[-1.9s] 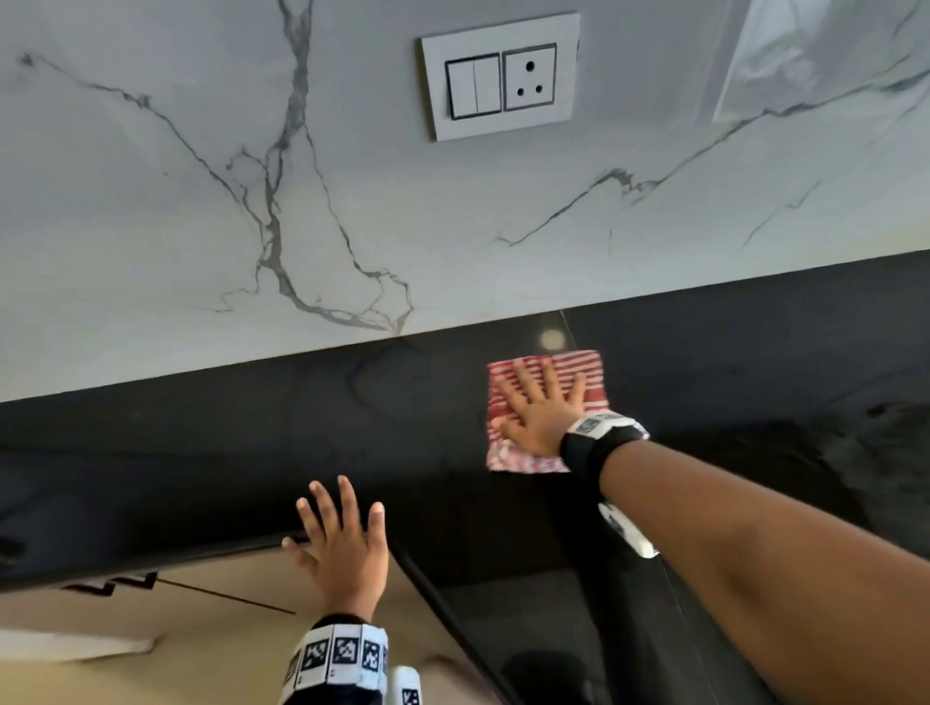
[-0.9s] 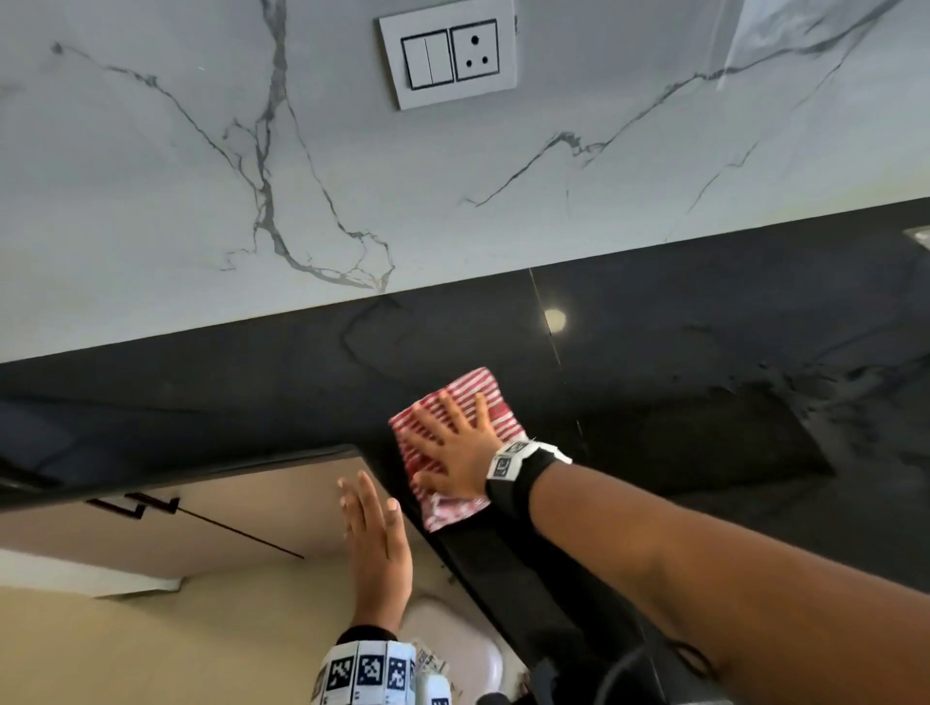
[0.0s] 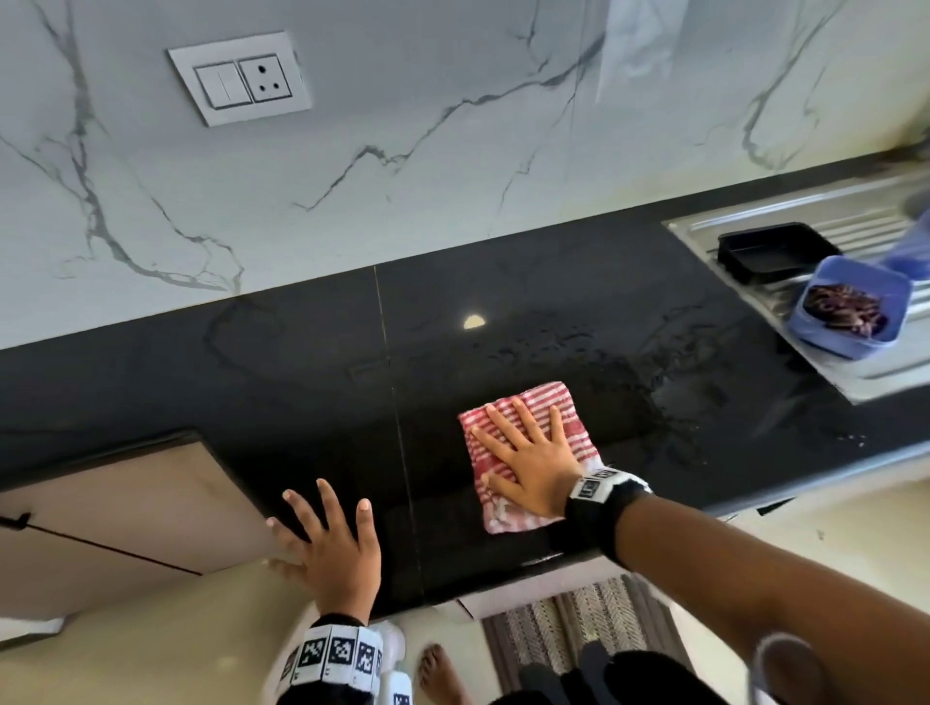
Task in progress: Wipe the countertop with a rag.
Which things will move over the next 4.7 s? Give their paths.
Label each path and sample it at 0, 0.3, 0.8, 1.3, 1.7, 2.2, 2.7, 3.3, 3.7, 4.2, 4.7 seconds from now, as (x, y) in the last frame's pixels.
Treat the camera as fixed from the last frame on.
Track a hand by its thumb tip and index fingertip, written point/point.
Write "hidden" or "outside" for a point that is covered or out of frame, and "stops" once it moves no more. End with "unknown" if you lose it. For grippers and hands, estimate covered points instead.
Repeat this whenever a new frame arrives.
red and white checked rag: (529, 456) (472, 521) (655, 448) (461, 490) (547, 409) (419, 403) (553, 371) (494, 287) (507, 316) (417, 294) (587, 278)
left hand: (365, 502)/(329, 485) (362, 507)/(329, 485) (366, 504)/(332, 481) (364, 508)/(333, 489) (332, 446)/(297, 426) (360, 379)/(357, 357) (359, 364)/(354, 348) (365, 353)/(372, 334) (405, 360)/(386, 307) (395, 312)/(373, 307) (453, 335)/(429, 302)
right hand: (487, 474)/(479, 425) (432, 570)/(412, 506) (606, 438)/(605, 399) (415, 506)/(404, 454) (509, 427)/(512, 400) (382, 426)/(374, 404) (505, 380)/(516, 355) (465, 287)/(470, 262) (464, 318)/(468, 289) (392, 301)/(386, 281) (555, 282)/(556, 258)

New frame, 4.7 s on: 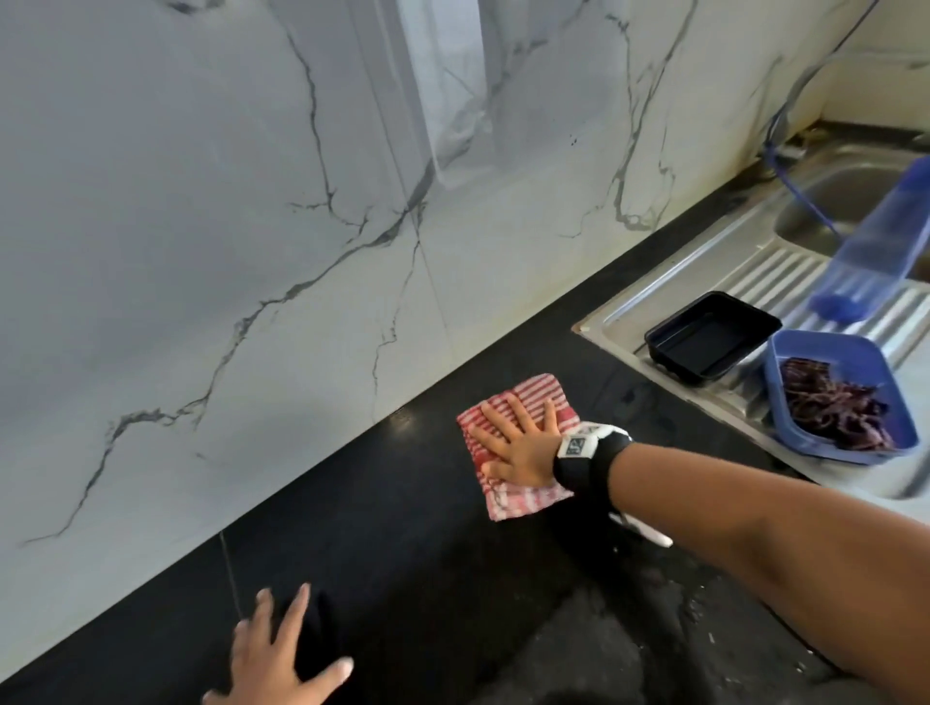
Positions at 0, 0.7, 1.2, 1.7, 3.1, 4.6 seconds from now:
red and white checked rag: (520, 446) (490, 397) (560, 439) (527, 361) (650, 478) outside
left hand: (367, 653)/(316, 585) (391, 532)/(396, 539) unknown
right hand: (483, 470)/(471, 429) (467, 424)/(451, 395) (528, 466)/(502, 426) (510, 384)/(492, 360) (604, 499)/(587, 459) outside/(839, 688)

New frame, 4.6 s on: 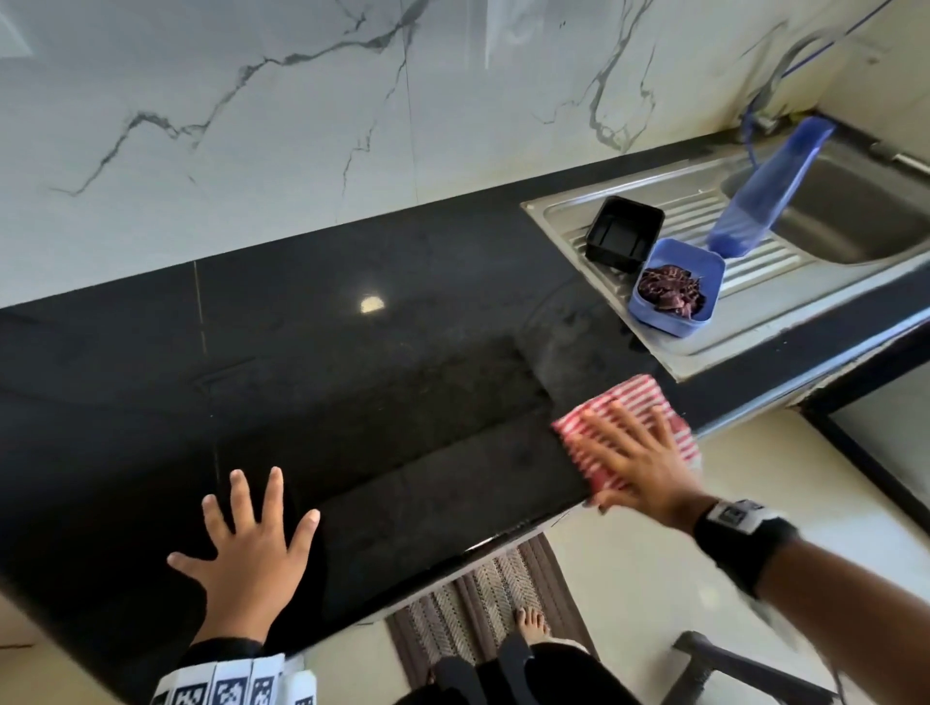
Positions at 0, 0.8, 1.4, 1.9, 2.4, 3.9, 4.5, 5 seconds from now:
red and white checked rag: (628, 439) (392, 530) (646, 438) (567, 391) (542, 415) (619, 370) (594, 439) (611, 362)
left hand: (311, 512)/(274, 471) (313, 496)/(288, 456) (384, 467)/(363, 423) (458, 408)/(434, 374) (463, 404)/(439, 372) (428, 419)/(396, 388) (448, 393)/(417, 362) (415, 355)/(384, 327)
right hand: (592, 486)/(581, 431) (357, 643)/(318, 547) (617, 509)/(590, 438) (606, 316)/(551, 360) (553, 426)/(554, 359) (609, 394)/(582, 363) (605, 474)/(583, 419) (588, 368)/(580, 342)

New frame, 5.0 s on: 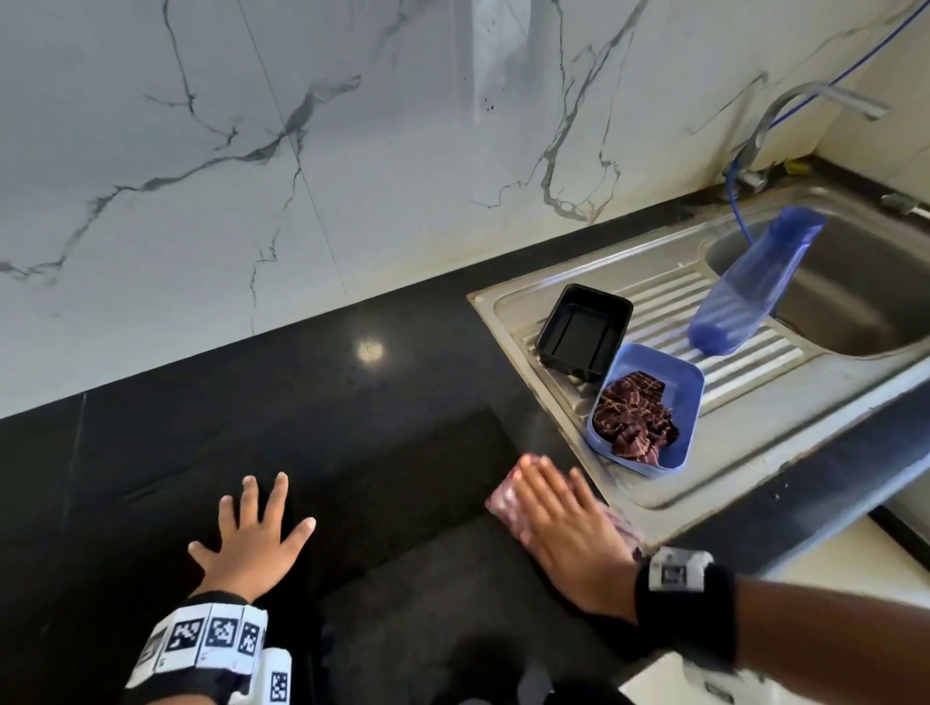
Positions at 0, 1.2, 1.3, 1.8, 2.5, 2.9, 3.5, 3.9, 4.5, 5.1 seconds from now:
red and white checked rag: (559, 516) (360, 355) (327, 379) (452, 308) (232, 391) (443, 341) (189, 458) (458, 389) (278, 619) (348, 627)
left hand: (314, 518)/(283, 476) (254, 534)/(213, 465) (254, 531)/(212, 464) (259, 529)/(220, 456) (255, 527)/(217, 453) (255, 525)/(217, 450) (164, 565)/(117, 500) (187, 622)/(135, 554) outside outside
right hand: (528, 528)/(524, 483) (335, 370)/(334, 336) (315, 395)/(308, 360) (423, 309)/(440, 282) (210, 416)/(195, 384) (415, 336)/(428, 308) (158, 492)/(144, 454) (437, 388)/(444, 350) (258, 668)/(218, 612) (303, 675)/(297, 592)

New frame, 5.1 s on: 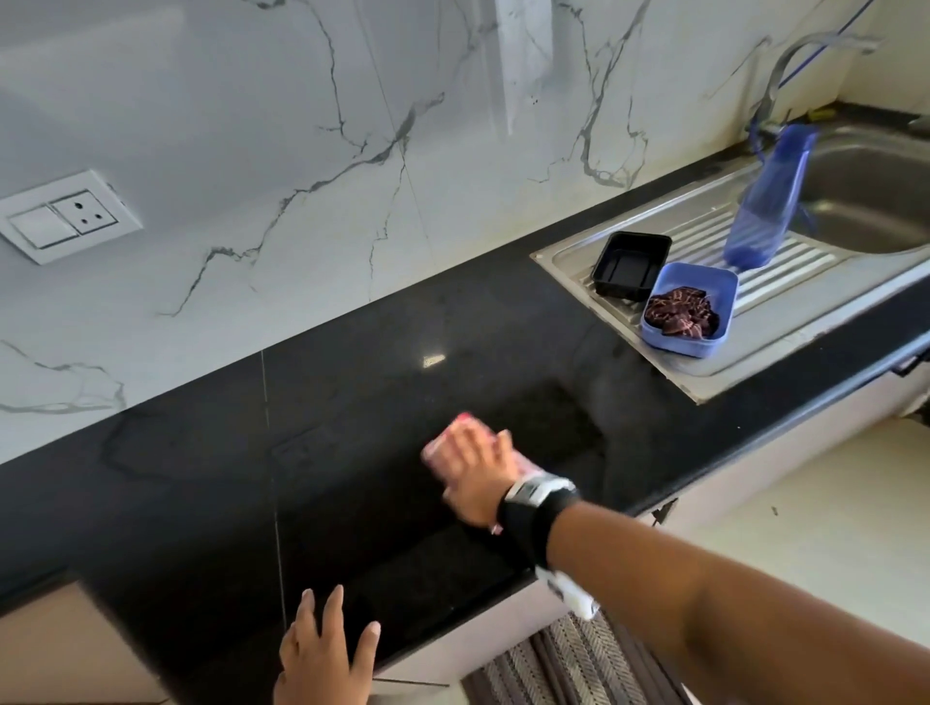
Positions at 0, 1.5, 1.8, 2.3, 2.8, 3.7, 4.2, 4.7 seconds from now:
red and white checked rag: (477, 465) (455, 494) (481, 379) (326, 560) (439, 336) (467, 300) (239, 392) (120, 543)
left hand: (375, 607)/(333, 567) (234, 637)/(219, 616) (211, 586)/(200, 563) (210, 542)/(200, 522) (210, 527)/(197, 502) (156, 544)/(116, 540) (147, 554)/(100, 540) (154, 578)/(75, 552)
right hand: (450, 493)/(438, 444) (442, 510)/(427, 476) (460, 378)/(468, 352) (348, 577)/(327, 559) (412, 344)/(426, 317) (429, 306)/(457, 287) (206, 415)/(216, 379) (116, 560)/(80, 566)

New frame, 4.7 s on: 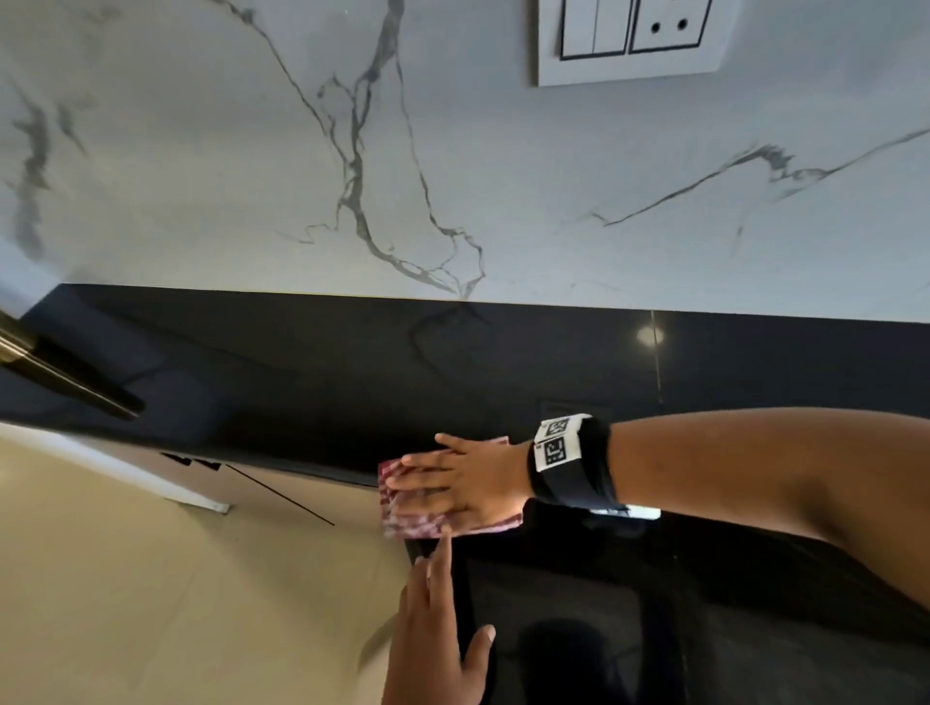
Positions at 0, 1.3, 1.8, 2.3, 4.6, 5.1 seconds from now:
red and white checked rag: (443, 491) hidden hidden (438, 394) hidden (569, 410)

